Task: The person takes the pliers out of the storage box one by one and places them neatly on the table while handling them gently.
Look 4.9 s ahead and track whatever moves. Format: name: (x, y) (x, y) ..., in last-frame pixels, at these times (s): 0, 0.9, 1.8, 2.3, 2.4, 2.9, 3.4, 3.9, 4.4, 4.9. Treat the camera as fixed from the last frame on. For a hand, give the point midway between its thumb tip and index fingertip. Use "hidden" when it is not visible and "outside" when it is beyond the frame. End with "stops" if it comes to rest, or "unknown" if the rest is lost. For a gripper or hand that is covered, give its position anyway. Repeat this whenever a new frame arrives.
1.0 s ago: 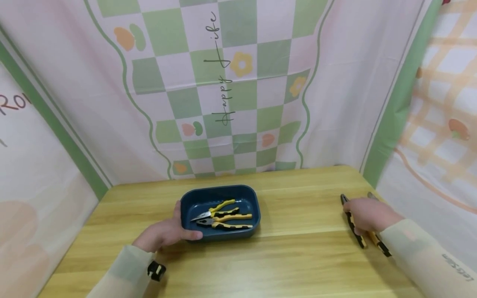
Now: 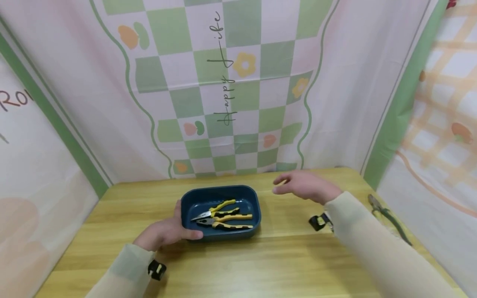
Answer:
yellow and black combination pliers: (223, 223) (223, 223) (222, 223) (222, 224) (222, 224) (221, 224) (226, 220) (231, 210) (251, 194) (278, 195)
right hand: (282, 188) (248, 217) (244, 221) (244, 221) (244, 221) (245, 221) (251, 209) (257, 204) (277, 198) (297, 204)

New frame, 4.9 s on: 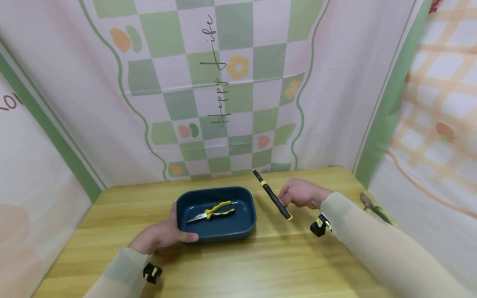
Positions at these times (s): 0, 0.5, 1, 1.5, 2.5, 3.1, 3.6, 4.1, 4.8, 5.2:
yellow and black combination pliers: (272, 195) (292, 214) (295, 219) (293, 220) (322, 218) (326, 217) (326, 219) (327, 215) stops
right hand: (291, 203) (313, 221) (318, 231) (300, 227) (329, 223) (334, 223) (329, 214) (301, 183) (241, 190) (224, 195)

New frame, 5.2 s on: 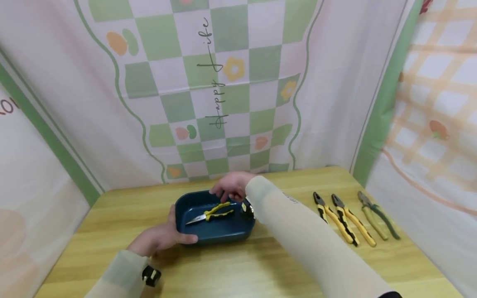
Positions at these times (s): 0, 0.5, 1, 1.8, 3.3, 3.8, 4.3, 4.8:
yellow and black needle-nose pliers: (209, 214) (209, 214) (209, 213) (210, 214) (208, 218) (211, 199) (231, 174) (267, 171)
right hand: (223, 195) (227, 195) (227, 197) (233, 212) (231, 216) (238, 204) (253, 187) (285, 184)

